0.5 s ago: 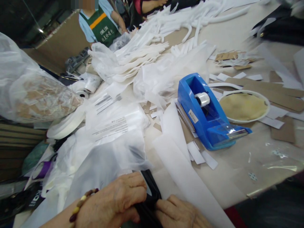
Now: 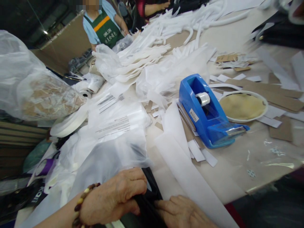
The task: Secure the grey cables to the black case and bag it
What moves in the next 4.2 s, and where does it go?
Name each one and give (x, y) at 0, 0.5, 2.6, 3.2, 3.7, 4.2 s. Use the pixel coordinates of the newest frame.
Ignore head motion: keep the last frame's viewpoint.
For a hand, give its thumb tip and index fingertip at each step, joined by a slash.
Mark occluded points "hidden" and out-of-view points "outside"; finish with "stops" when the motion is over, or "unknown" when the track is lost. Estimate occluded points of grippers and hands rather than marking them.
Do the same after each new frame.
black case: (147, 204) (146, 209) (141, 223) outside outside outside
white foam strip: (194, 181) (194, 181) (164, 201) outside (148, 206) (144, 198)
left hand: (141, 210)/(140, 205) (132, 215)/(137, 214) (123, 214)/(130, 213) (117, 220)/(131, 217) (111, 217)/(119, 216) (120, 208)/(124, 210)
right hand: (162, 220)/(156, 217) (155, 200)/(146, 202) (183, 223)/(175, 217) (165, 224)/outside (136, 176)/(137, 170) (138, 179)/(138, 178)

